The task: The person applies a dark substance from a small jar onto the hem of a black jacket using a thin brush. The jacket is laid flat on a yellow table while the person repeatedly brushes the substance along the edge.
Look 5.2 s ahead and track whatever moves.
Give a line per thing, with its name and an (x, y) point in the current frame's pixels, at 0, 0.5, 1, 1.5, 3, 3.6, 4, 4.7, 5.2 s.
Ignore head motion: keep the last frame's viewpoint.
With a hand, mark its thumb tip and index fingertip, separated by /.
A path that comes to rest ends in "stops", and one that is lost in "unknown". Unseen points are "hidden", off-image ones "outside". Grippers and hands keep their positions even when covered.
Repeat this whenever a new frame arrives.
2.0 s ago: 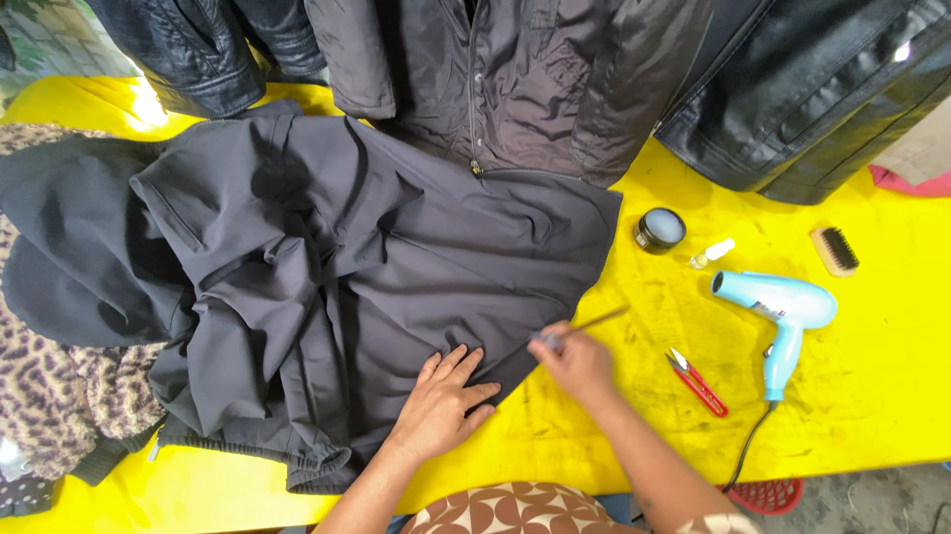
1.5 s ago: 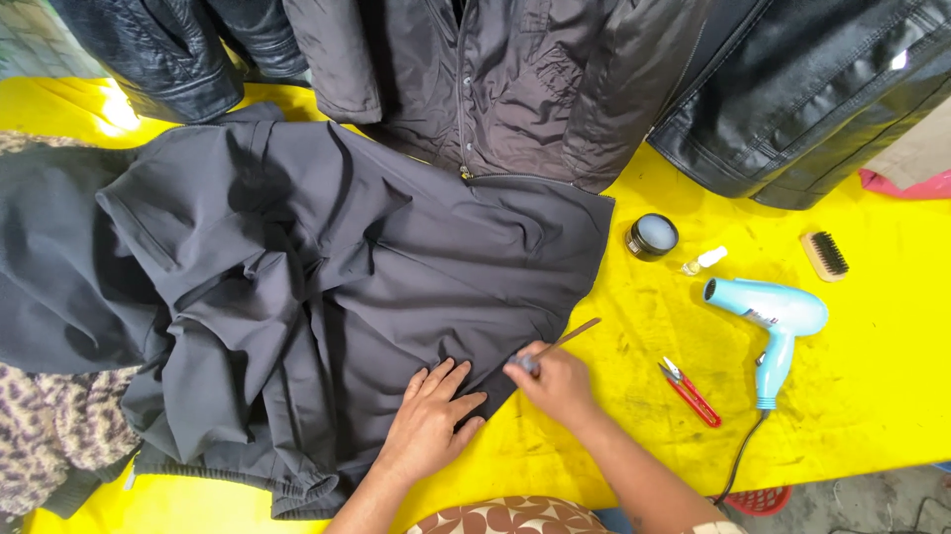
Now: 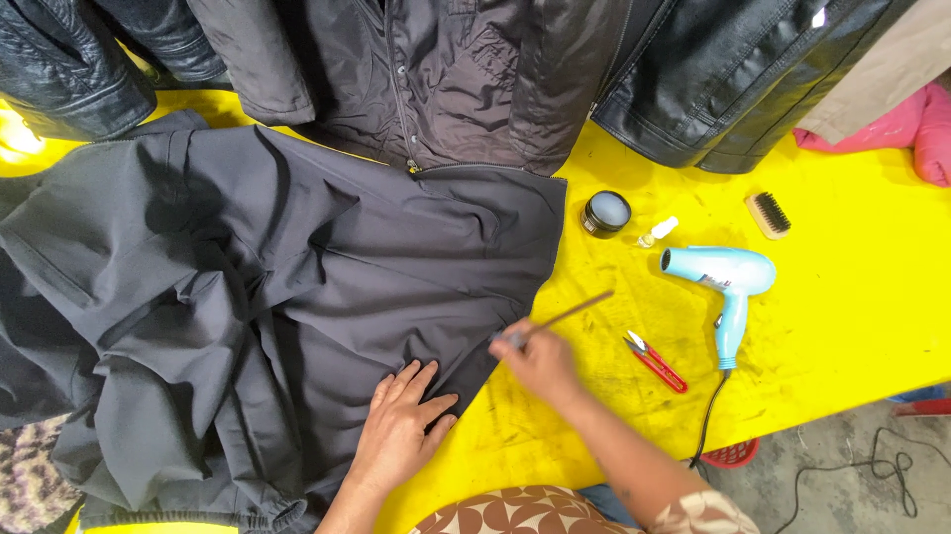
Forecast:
thin brush with brown handle and gray tip: (556, 319) (543, 298) (544, 300) (554, 311) (524, 327) (548, 301) (501, 351) (524, 327) (515, 329)
right hand: (494, 343)/(503, 348) (497, 323)/(514, 325) (497, 321)/(513, 325) (500, 330)/(510, 333) (481, 352)/(497, 352) (502, 326)/(516, 329) (468, 377)/(479, 372) (489, 351)/(499, 352) (481, 356)/(494, 354)

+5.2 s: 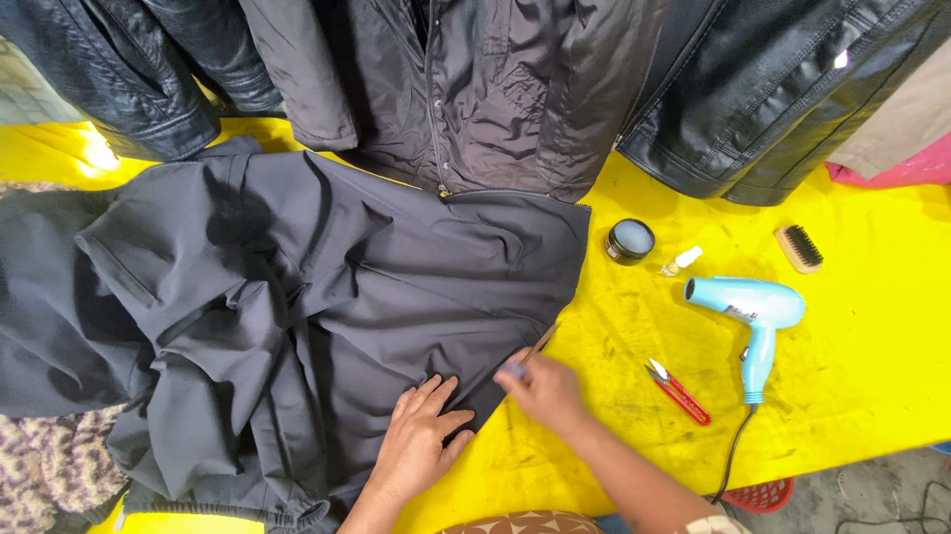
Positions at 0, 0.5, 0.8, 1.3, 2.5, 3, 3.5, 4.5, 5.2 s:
thin brush with brown handle and gray tip: (532, 352) (530, 359) (505, 392) (499, 408) (543, 341) (534, 339) (540, 346) (531, 353) (548, 350)
right hand: (498, 376)/(511, 375) (498, 381)/(518, 387) (476, 409)/(489, 401) (471, 417)/(482, 411) (505, 367)/(523, 374) (500, 362)/(512, 362) (506, 367)/(522, 371) (500, 373)/(515, 374) (509, 373)/(513, 367)

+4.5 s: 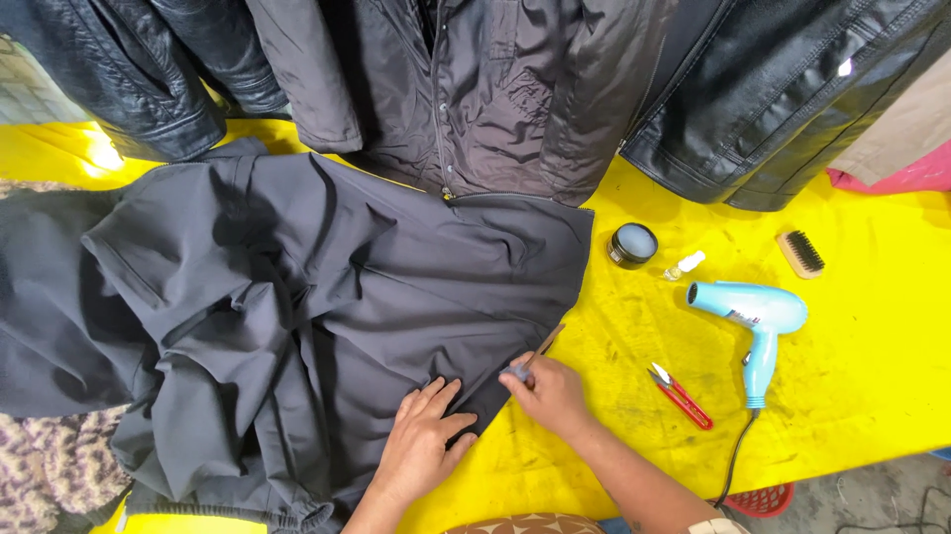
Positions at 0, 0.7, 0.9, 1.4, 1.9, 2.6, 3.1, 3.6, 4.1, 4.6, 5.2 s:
thin brush with brown handle and gray tip: (532, 356) (550, 354) (533, 429) (505, 413) (538, 370) (484, 420) (475, 447) (520, 385) (477, 430) (474, 429) (494, 424)
left hand: (472, 438)/(473, 419) (466, 436)/(482, 412) (467, 414)/(481, 393) (445, 481)/(444, 465) (442, 477)/(442, 467) (440, 479)/(445, 458) (440, 475)/(446, 461) stops
right hand: (502, 377)/(516, 377) (510, 377)/(515, 371) (467, 435)/(468, 424) (458, 438)/(468, 427) (493, 387)/(503, 382) (451, 442)/(466, 435) (444, 455)/(459, 448) (468, 419)/(479, 416) (448, 441)/(457, 438) (445, 447)/(462, 444) (457, 443)/(470, 440)

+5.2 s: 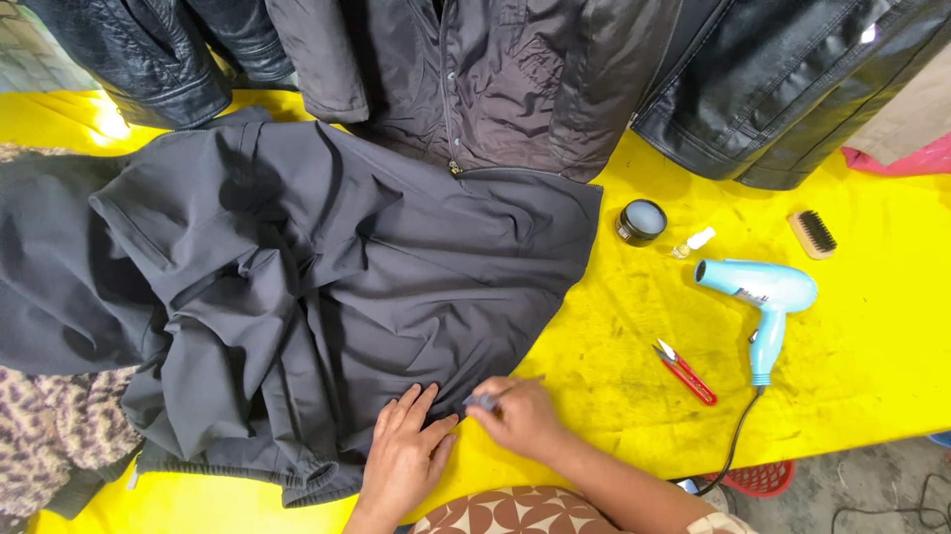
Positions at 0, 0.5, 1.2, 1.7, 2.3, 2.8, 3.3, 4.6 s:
thin brush with brown handle and gray tip: (504, 392) (555, 338) (507, 378) (494, 390) (492, 393) (511, 363) (554, 305) (501, 344)
right hand: (467, 408)/(479, 406) (513, 355)/(522, 353) (470, 397)/(480, 397) (465, 397)/(477, 392) (468, 406)/(475, 393) (472, 390)/(481, 386) (517, 328)/(531, 335) (479, 368)/(496, 367)

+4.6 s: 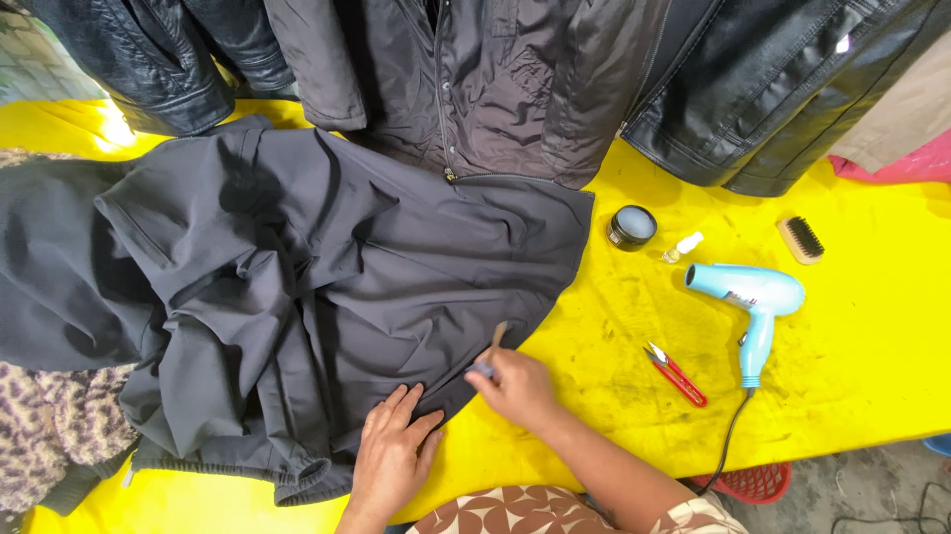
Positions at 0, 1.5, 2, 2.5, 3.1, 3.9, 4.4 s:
thin brush with brown handle and gray tip: (492, 352) (524, 340) (504, 342) (529, 329) (529, 336) (523, 332) (523, 344)
right hand: (470, 375)/(487, 375) (493, 363)/(506, 358) (478, 368)/(488, 359) (496, 354)/(510, 351) (487, 364)/(492, 363) (495, 357)/(508, 349) (494, 366)/(509, 363)

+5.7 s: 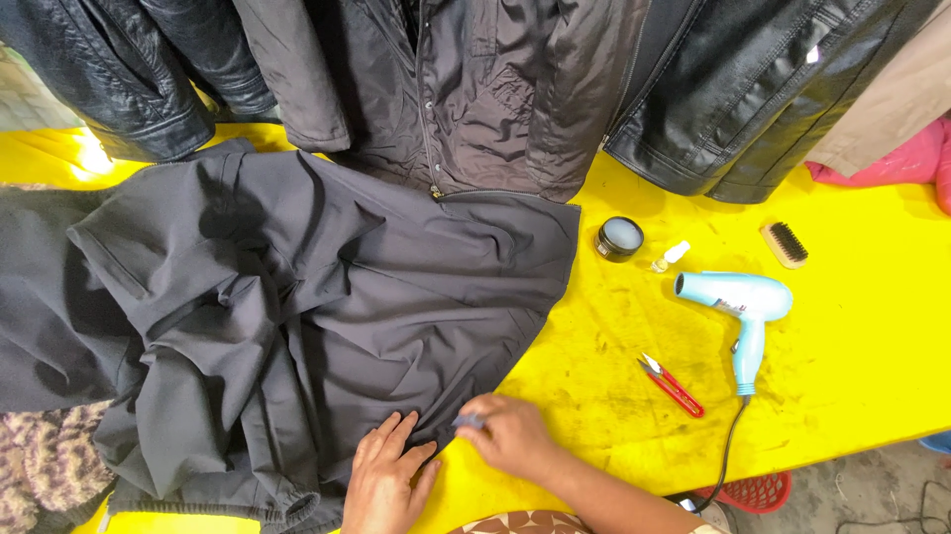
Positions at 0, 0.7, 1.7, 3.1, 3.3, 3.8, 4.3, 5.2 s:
thin brush with brown handle and gray tip: (481, 417) (524, 355) (518, 348) (529, 346) (510, 382) (507, 387) (501, 394) (534, 342)
left hand: (436, 464)/(433, 445) (436, 460)/(434, 444) (435, 458)/(430, 440) (465, 470)/(445, 436) stops
right hand: (458, 429)/(465, 421) (490, 382)/(498, 377) (486, 374)/(494, 367) (494, 373)/(504, 367) (472, 408)/(477, 401) (468, 416)/(476, 410) (465, 418)/(473, 408) (495, 365)/(508, 362)

